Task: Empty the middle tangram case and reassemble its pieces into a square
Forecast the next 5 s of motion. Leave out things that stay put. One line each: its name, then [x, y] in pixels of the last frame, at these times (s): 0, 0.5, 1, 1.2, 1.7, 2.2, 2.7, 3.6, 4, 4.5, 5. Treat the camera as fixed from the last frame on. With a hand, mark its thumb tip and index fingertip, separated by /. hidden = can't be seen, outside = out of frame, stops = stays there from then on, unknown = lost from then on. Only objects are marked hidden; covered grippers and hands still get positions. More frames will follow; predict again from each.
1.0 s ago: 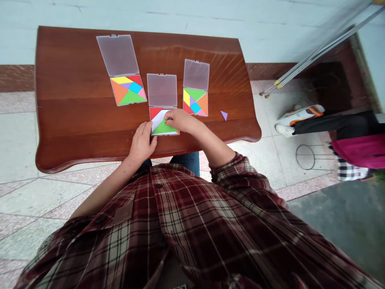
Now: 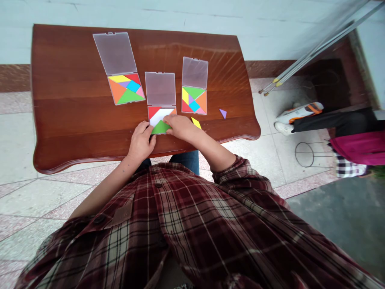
left hand: [154, 136]/[155, 130] [153, 135]/[155, 128] [153, 136]/[155, 128] [153, 136]/[156, 130] [152, 136]/[156, 131] [152, 136]/[155, 131] [152, 136]/[156, 131] [151, 135]/[153, 127] [150, 134]/[149, 122] stops
right hand: [168, 133]/[164, 125] [167, 125]/[163, 122] [166, 130]/[160, 124] [165, 128]/[159, 124] [170, 126]/[164, 122] [173, 120]/[166, 115] [199, 127]/[197, 125] [196, 128]/[195, 122] [198, 129]/[198, 123] [201, 131]/[203, 124] [197, 122]/[197, 124]

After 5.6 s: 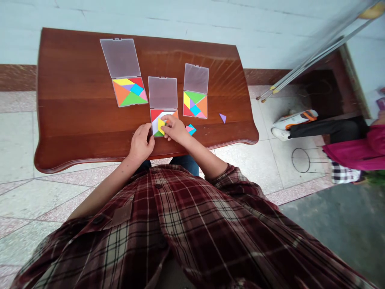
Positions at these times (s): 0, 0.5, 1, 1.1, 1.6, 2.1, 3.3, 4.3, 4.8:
right hand: [161, 128]/[161, 121] [160, 128]/[158, 121] [160, 128]/[156, 123] [161, 127]/[156, 121] [160, 129]/[155, 126] [162, 121]/[161, 123] [158, 121]/[157, 125] [166, 121]/[161, 118] [176, 118]/[172, 117]

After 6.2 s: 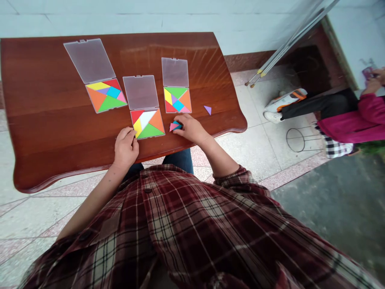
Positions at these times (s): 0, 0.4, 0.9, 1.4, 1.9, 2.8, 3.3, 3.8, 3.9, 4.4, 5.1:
blue tangram square: [177, 125] [178, 124] [180, 124] [182, 121] [152, 118] [145, 119] stops
right hand: [176, 131]/[173, 122] [176, 131]/[174, 118] [180, 129]/[177, 115] [187, 126]/[180, 112] [156, 125]/[147, 113] [152, 119]/[144, 117] [154, 115]/[150, 116] [152, 114]/[149, 113] [159, 107]/[155, 106] [213, 109]/[213, 106] [208, 111]/[208, 112]

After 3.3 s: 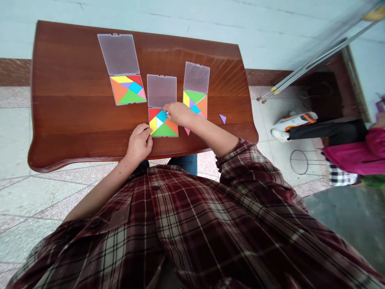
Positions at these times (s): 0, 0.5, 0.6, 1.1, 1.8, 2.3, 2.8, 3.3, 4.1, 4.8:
small purple tangram triangle: [223, 118] [223, 118] [223, 118] [223, 118] [223, 119] [207, 111] [179, 121] [173, 116] [170, 111] [169, 112]
right hand: [169, 115]/[165, 114] [168, 113]/[164, 111] [176, 107]/[172, 106] [227, 118]/[228, 115] [222, 119]/[222, 120] [207, 111]/[206, 108] [176, 117]/[175, 118] [171, 116]/[173, 114] [172, 108]/[172, 108] [171, 111]/[171, 110]

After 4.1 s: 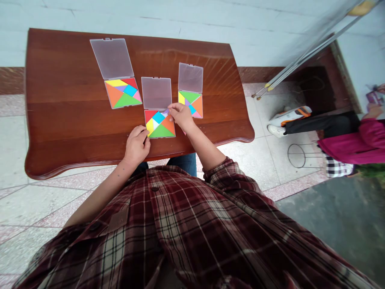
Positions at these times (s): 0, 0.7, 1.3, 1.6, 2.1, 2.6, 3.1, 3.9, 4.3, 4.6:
small pink tangram triangle: [184, 130] [184, 130] [184, 130] [184, 130] [184, 130] [184, 130] [185, 128] [173, 125] [156, 124] [155, 124]
right hand: [168, 110]/[168, 109] [167, 113]/[167, 112] [174, 113]/[169, 110] [173, 114]/[170, 112] [174, 113]/[170, 114] [173, 113]/[168, 114] [185, 131]/[184, 127] [176, 125]/[176, 125] [158, 122]/[161, 122] [158, 122]/[160, 124]

